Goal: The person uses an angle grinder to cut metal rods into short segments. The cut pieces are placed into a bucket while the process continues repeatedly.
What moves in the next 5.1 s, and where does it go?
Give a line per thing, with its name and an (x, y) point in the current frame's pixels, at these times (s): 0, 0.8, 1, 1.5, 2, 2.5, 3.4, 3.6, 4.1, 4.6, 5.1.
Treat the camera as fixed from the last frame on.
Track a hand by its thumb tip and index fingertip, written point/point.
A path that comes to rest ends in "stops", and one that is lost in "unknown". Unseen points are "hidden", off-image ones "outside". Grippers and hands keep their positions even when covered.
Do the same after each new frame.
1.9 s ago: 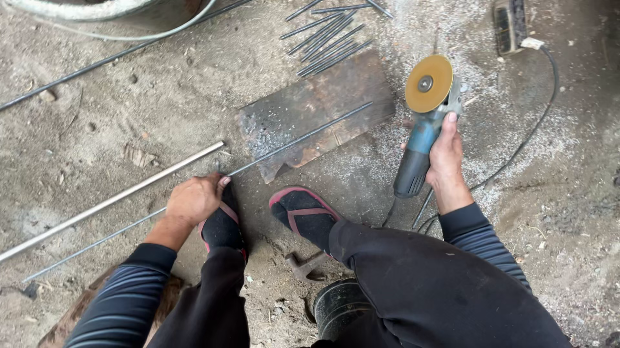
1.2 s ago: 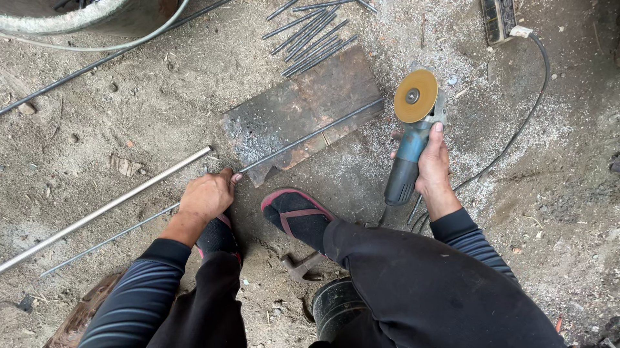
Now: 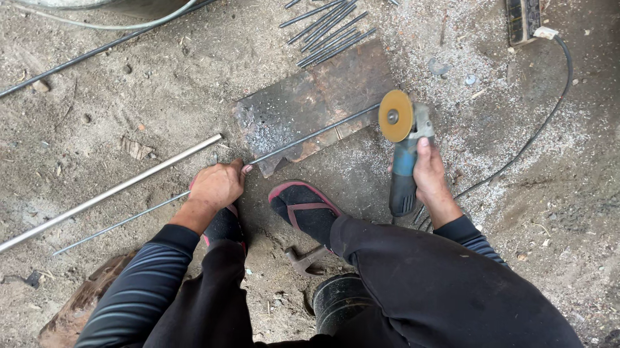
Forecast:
blue angle grinder with yellow disc: (406, 150) (376, 168) (377, 165) (379, 155) (376, 151) (377, 148) (378, 158) (380, 142) (383, 92) (446, 126) (425, 150)
thin dark metal rod: (219, 179) (227, 176) (226, 178) (224, 177) (225, 178) (225, 176) (224, 177) (198, 184) (211, 180) (235, 168) (258, 161)
left hand: (243, 171)/(237, 169) (248, 169)/(240, 172) (249, 168)/(240, 173) (250, 167)/(241, 171) (251, 167)/(241, 171) (251, 166)/(242, 170) (250, 167)/(242, 170) (247, 167)/(241, 166) (197, 187)/(179, 176) (226, 178)/(221, 170) (246, 171)/(241, 168)
right hand: (426, 139)/(407, 138) (379, 158)/(379, 153) (379, 155)/(383, 149) (379, 146)/(381, 151) (377, 140)/(379, 139) (379, 139)/(380, 141) (379, 145)/(383, 138) (391, 129)/(379, 132) (395, 70)/(380, 80) (490, 122)/(432, 120) (463, 141)/(414, 146)

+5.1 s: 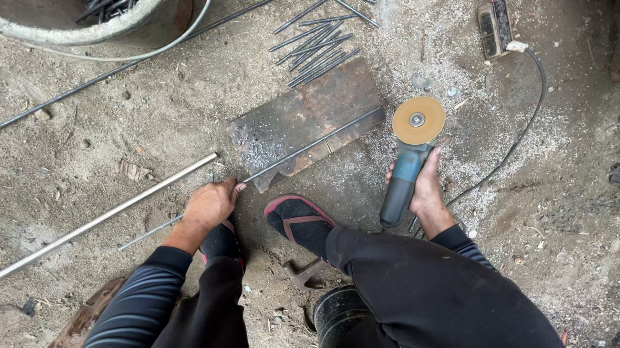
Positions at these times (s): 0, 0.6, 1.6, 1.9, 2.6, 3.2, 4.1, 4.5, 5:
blue angle grinder with yellow disc: (410, 159) (410, 159) (374, 173) (366, 176) (366, 165) (372, 158) (363, 158) stops
thin dark metal rod: (250, 179) (250, 177) (251, 175) (251, 176) (254, 174) (273, 166) (251, 169) stops
left hand: (239, 188)/(234, 187) (240, 186)/(233, 186) (240, 184)/(234, 186) (241, 184)/(235, 186) (245, 183)/(237, 184) (250, 182)/(244, 181) (243, 176)/(234, 177) (241, 177)/(232, 179) (239, 180)/(235, 179)
right hand: (444, 150)/(400, 157) (443, 149)/(399, 156) (381, 162)/(374, 162) (367, 165)/(368, 162) (371, 157)/(369, 156) (374, 145)/(381, 145) (364, 148)/(366, 148) stops

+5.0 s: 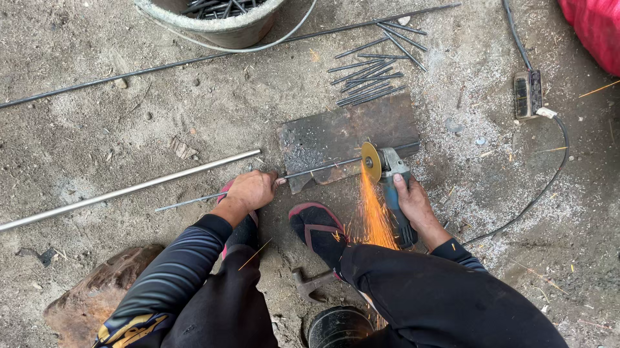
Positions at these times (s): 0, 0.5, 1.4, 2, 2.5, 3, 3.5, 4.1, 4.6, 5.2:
blue angle grinder with yellow disc: (391, 188) (402, 158) (439, 192) (431, 201) (428, 201) (423, 197) (393, 198) (393, 189) stops
thin dark metal rod: (288, 177) (268, 185) (309, 167) (317, 167) (313, 166) (311, 164) (320, 168) stops
left hand: (277, 183)/(272, 182) (274, 184)/(263, 175) (277, 179)/(274, 174) (286, 177)/(277, 176) (288, 175)/(273, 178) (286, 175)/(273, 177) (290, 179)/(277, 181) stops
right hand: (396, 176)/(395, 181) (410, 147)/(407, 151) (474, 191)/(432, 184) (463, 200)/(422, 194) (462, 198)/(423, 193) (452, 192)/(418, 190) (400, 187)/(397, 184) (397, 179)/(400, 182) (399, 176)/(397, 179) (397, 175)/(398, 174)

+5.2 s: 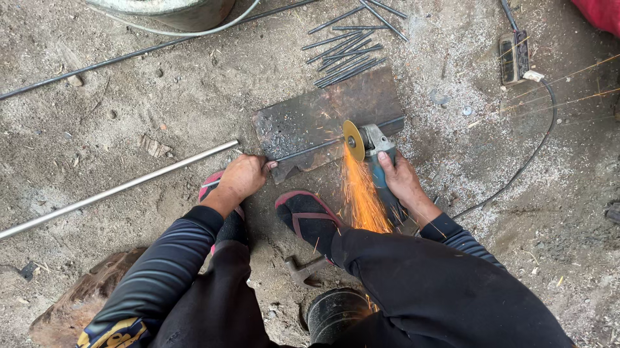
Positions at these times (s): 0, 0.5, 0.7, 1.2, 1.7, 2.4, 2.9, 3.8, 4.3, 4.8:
blue angle grinder with yellow disc: (377, 165) (377, 164) (380, 165) (378, 163) (380, 163) (439, 133) (437, 168) (429, 164) (395, 172) (388, 174)
thin dark metal rod: (302, 152) (303, 152) (304, 152) (306, 148) (278, 158) (303, 147) (334, 137) (342, 134) (346, 134) (343, 139)
left hand: (275, 164)/(263, 170) (275, 164)/(265, 170) (277, 164)/(266, 170) (272, 162)/(264, 168) (275, 161)/(264, 164) (268, 170)/(271, 155) (314, 156)/(309, 137) (303, 160)/(307, 147) (312, 161)/(317, 147) (314, 161)/(316, 148)
right hand: (380, 153)/(382, 152) (381, 153)/(383, 154) (383, 153)/(386, 153) (382, 151)/(382, 153) (390, 148)/(379, 157) (479, 123)/(435, 110) (473, 160)/(433, 149) (464, 156)/(424, 149) (404, 164)/(397, 162) (392, 164)/(390, 162)

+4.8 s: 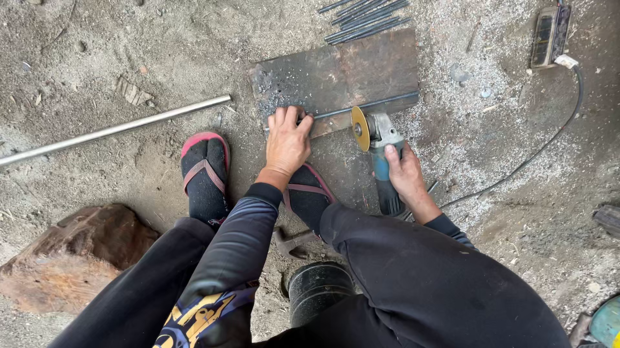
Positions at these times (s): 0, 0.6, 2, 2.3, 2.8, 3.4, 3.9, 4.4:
blue angle grinder with yellow disc: (382, 156) (383, 147) (383, 149) (384, 151) (383, 148) (383, 154) (383, 152) (388, 130)
thin dark metal rod: (341, 111) (339, 115) (340, 115) (341, 115) (341, 115) (339, 115) (338, 115) (314, 119)
right hand: (388, 146)/(385, 142) (390, 137)/(386, 136) (389, 137)/(385, 135) (391, 139)/(387, 140) (391, 137)/(385, 137) (389, 144)/(386, 146) (388, 140)/(384, 145) (406, 117)/(386, 122)

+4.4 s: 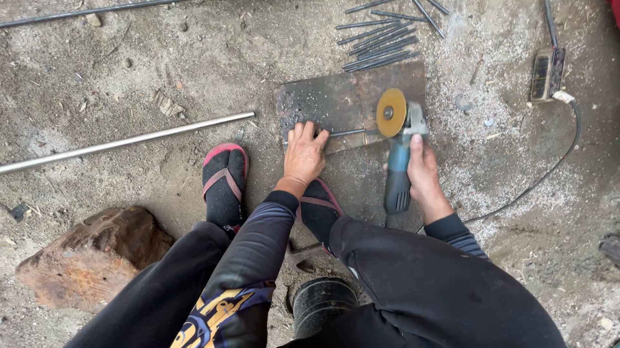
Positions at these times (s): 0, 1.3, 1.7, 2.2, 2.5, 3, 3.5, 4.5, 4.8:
blue angle grinder with yellow disc: (399, 148) (448, 172) (445, 176) (437, 174) (402, 173) (393, 172) (420, 173) (445, 180) (441, 176)
thin dark metal rod: (329, 135) (393, 120) (392, 122) (392, 120) (388, 122) (390, 123) (369, 119) (398, 113) (403, 116)
left hand: (319, 150)/(326, 136) (358, 133)/(359, 123) (358, 134)/(356, 126) (359, 132)/(357, 125) (358, 133)/(354, 128) (359, 134)/(355, 128) (348, 147)/(339, 146) (402, 124)/(413, 117) (404, 128)/(414, 116)
right hand: (416, 136)/(398, 141) (485, 168)/(449, 154) (479, 170)/(445, 157) (467, 169)/(434, 162) (415, 163)/(405, 158) (402, 162)/(398, 157) (442, 168)/(420, 165) (473, 179)/(443, 175) (468, 174)/(441, 171)

